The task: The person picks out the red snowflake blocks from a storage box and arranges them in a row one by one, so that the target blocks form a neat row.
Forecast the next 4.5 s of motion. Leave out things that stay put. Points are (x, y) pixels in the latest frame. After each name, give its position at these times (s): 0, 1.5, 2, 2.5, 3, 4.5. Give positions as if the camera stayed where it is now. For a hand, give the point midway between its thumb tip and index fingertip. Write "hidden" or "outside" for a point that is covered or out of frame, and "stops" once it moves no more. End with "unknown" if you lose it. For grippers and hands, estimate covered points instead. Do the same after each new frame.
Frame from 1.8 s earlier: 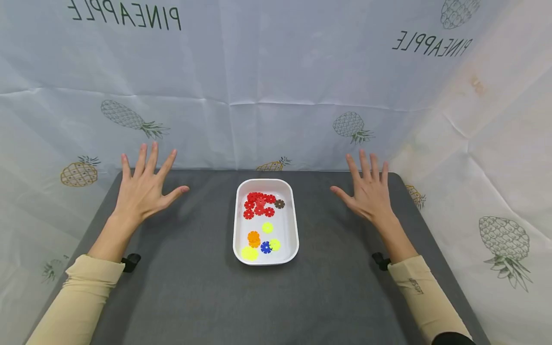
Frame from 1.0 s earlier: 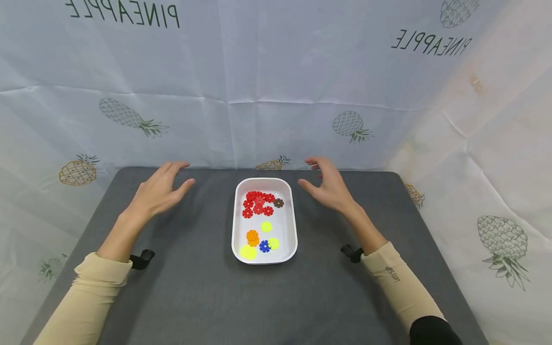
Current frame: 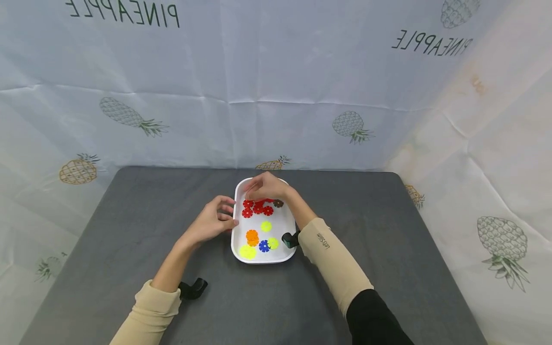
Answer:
right hand: (243, 196) (243, 216) (245, 205) (247, 198) stops

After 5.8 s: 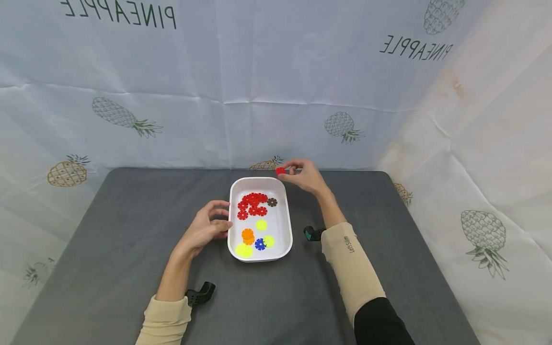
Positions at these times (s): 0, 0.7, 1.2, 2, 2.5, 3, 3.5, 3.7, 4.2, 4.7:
red snowflake block: (280, 171) (310, 194) stops
right hand: (279, 173) (311, 195) (303, 180) (247, 197) (246, 203) (241, 205) stops

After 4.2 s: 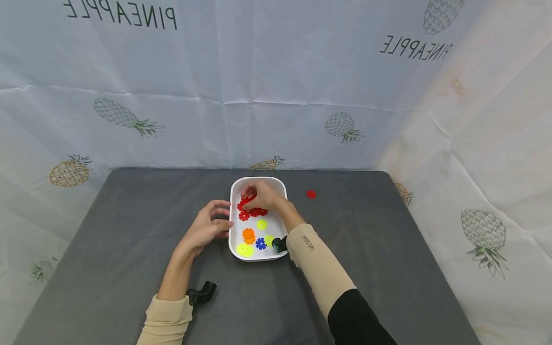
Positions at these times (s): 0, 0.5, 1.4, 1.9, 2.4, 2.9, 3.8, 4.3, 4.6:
red snowflake block: (248, 200) (248, 199) (265, 178) (297, 174) (321, 188) (321, 192) stops
right hand: (240, 204) (241, 202) (261, 181) (294, 177) (319, 189) (320, 193) (288, 177) (249, 191) (243, 201)

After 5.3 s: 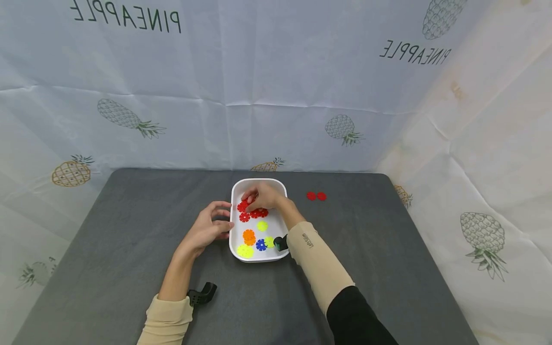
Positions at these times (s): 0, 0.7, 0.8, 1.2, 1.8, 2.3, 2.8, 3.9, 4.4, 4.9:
red snowflake block: hidden hidden hidden hidden (247, 200) (246, 200) (242, 202) (243, 191) (266, 175) (306, 175)
right hand: (242, 207) (243, 208) (243, 208) (241, 200) (247, 197) (246, 198) (242, 203) (242, 191) (265, 174) (307, 174)

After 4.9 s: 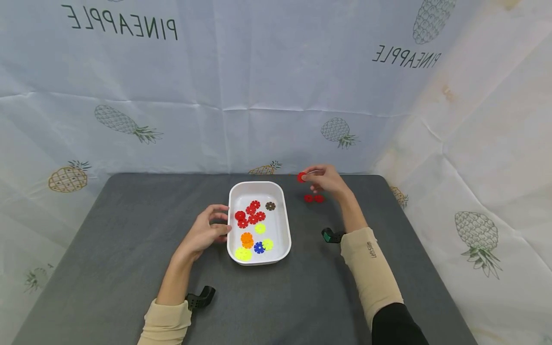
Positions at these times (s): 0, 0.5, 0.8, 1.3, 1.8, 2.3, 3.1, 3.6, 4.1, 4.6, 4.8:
red snowflake block: (302, 177) (326, 192) (328, 198) stops
right hand: (303, 176) (329, 190) (330, 197) (329, 195) (307, 182) (271, 182) (237, 215) stops

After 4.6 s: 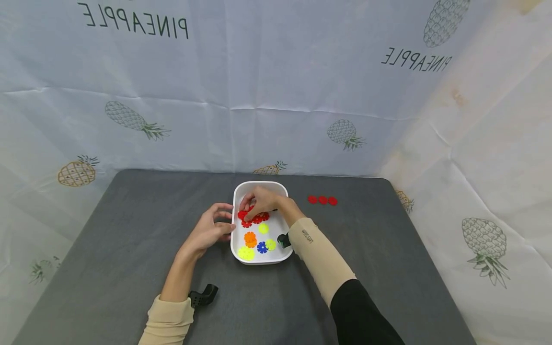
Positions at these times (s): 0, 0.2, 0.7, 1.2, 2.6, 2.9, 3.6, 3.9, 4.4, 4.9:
red snowflake block: (242, 215) (242, 213) (246, 199) (270, 182) (344, 201) stops
right hand: (240, 217) (240, 216) (246, 203) (270, 185) (345, 204) (344, 203) (320, 186) (298, 181) (256, 192) (240, 210)

